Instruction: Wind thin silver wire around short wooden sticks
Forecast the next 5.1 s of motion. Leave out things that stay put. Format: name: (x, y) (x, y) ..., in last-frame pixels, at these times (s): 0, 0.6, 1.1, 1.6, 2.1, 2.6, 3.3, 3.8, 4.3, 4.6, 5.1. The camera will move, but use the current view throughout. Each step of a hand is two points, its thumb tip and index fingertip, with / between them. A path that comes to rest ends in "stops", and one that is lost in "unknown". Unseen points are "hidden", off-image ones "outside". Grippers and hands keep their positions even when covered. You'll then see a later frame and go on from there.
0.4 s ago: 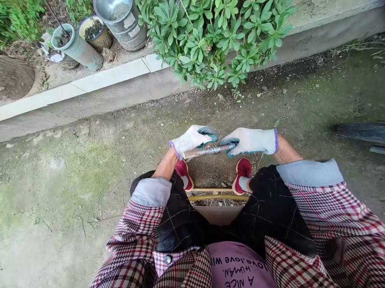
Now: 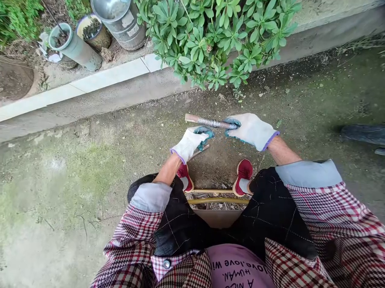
thick wooden stick wound with silver wire: (212, 122) (218, 143) (212, 122) (220, 145) (212, 124) (218, 146) (215, 130) (212, 147) (215, 130) (219, 146) (210, 123)
thin wooden stick: (202, 150) (196, 152) (195, 156) (194, 159) (203, 153) (202, 154) (201, 153) (199, 156) (201, 156) (202, 156) (204, 155)
left hand: (210, 134)/(211, 134) (205, 140)/(207, 142) (212, 140)/(210, 141) (202, 142)/(204, 143) (210, 142)/(211, 144) (203, 140)/(204, 142) (205, 142)/(207, 144) (204, 139)/(205, 141) unknown
right hand: (227, 133)/(226, 130) (238, 145)/(236, 144) (227, 134)/(226, 131) (238, 147)/(235, 146) (228, 133)/(227, 130) (237, 147)/(235, 147) (232, 136)/(231, 134) (231, 149)/(231, 147) (231, 136)/(229, 134) (240, 147)/(238, 147) (226, 135)/(225, 132)

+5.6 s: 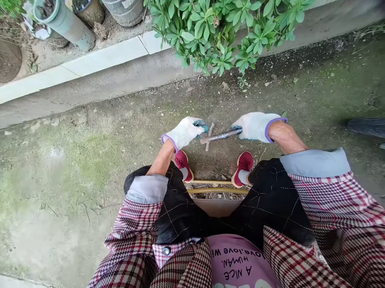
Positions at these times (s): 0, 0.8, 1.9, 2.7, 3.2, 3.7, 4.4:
thick wooden stick wound with silver wire: (222, 135) (217, 118) (217, 121) (210, 108) (220, 135) (209, 111) (216, 139)
thin wooden stick: (209, 137) (208, 137) (212, 142) (210, 144) (209, 145) (209, 138) (206, 153)
right hand: (243, 137)/(241, 136) (233, 124)/(231, 121) (234, 124)/(233, 124) (228, 122)/(227, 119) (241, 136)/(240, 136) (226, 126)/(227, 123) (238, 141)/(237, 141)

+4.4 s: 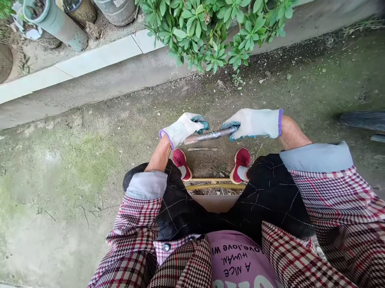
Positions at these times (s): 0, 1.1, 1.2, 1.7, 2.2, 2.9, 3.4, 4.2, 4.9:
thick wooden stick wound with silver wire: (212, 135) (226, 118) (235, 110) (226, 137) (222, 113) (219, 117) (221, 125) (212, 99) (217, 135)
thin wooden stick: (203, 149) (208, 144) (210, 145) (211, 142) (204, 143) (202, 143) (203, 143) (200, 142) (205, 143)
left hand: (204, 126)/(206, 127) (223, 127)/(224, 129) (226, 129)/(229, 132) (210, 126)/(213, 128) (214, 130)/(215, 132) (213, 127)/(215, 128) (208, 127)/(208, 129) (215, 129)/(219, 133) (206, 124)/(209, 125)
right hand: (234, 137)/(233, 136) (236, 131)/(242, 131) (244, 125)/(246, 124) (243, 138)/(240, 138) (235, 121)/(233, 118) (231, 129)/(231, 126) (238, 130)/(236, 130) (220, 117)/(224, 115) (234, 137)/(234, 137)

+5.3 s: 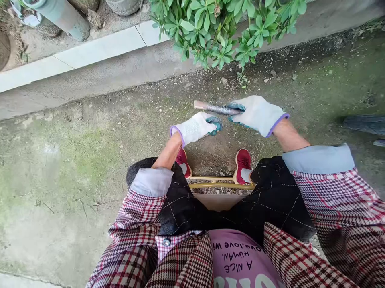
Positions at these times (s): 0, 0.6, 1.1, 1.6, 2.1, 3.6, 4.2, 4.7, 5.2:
thick wooden stick wound with silver wire: (219, 109) (222, 124) (222, 117) (222, 118) (222, 116) (223, 112) (226, 124) (223, 129) (225, 118)
thin wooden stick: (208, 140) (206, 139) (208, 138) (207, 138) (208, 138) hidden (215, 139) stops
right hand: (232, 119)/(231, 117) (235, 133)/(234, 129) (236, 123)/(234, 121) (233, 131)/(234, 126) (236, 121)/(236, 120) (236, 128)/(237, 123) (241, 128)/(239, 127) (239, 139)/(242, 136) (241, 123)/(239, 122)

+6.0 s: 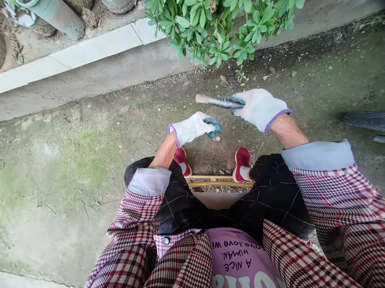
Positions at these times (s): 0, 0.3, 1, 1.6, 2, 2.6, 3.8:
thick wooden stick wound with silver wire: (220, 102) (225, 126) (218, 99) (222, 135) (222, 132) (222, 128) (307, 48)
thin wooden stick: (216, 138) (209, 140) (209, 136) (216, 136) (222, 136) hidden (219, 146)
left hand: (216, 130)/(219, 133) (209, 124)/(209, 128) (217, 124)/(222, 127) (213, 127)/(214, 127) (219, 120)/(220, 122) (213, 132)/(210, 133) (222, 123)/(226, 130)
right hand: (233, 114)/(236, 112) (242, 129)/(242, 129) (229, 116)/(233, 113) (241, 138)/(243, 138) unknown

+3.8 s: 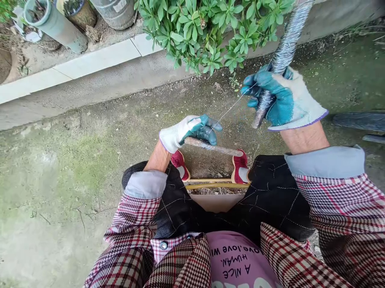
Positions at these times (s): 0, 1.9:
thin wooden stick: (213, 147) (208, 130)
left hand: (213, 124)/(219, 132) (188, 124)/(193, 124)

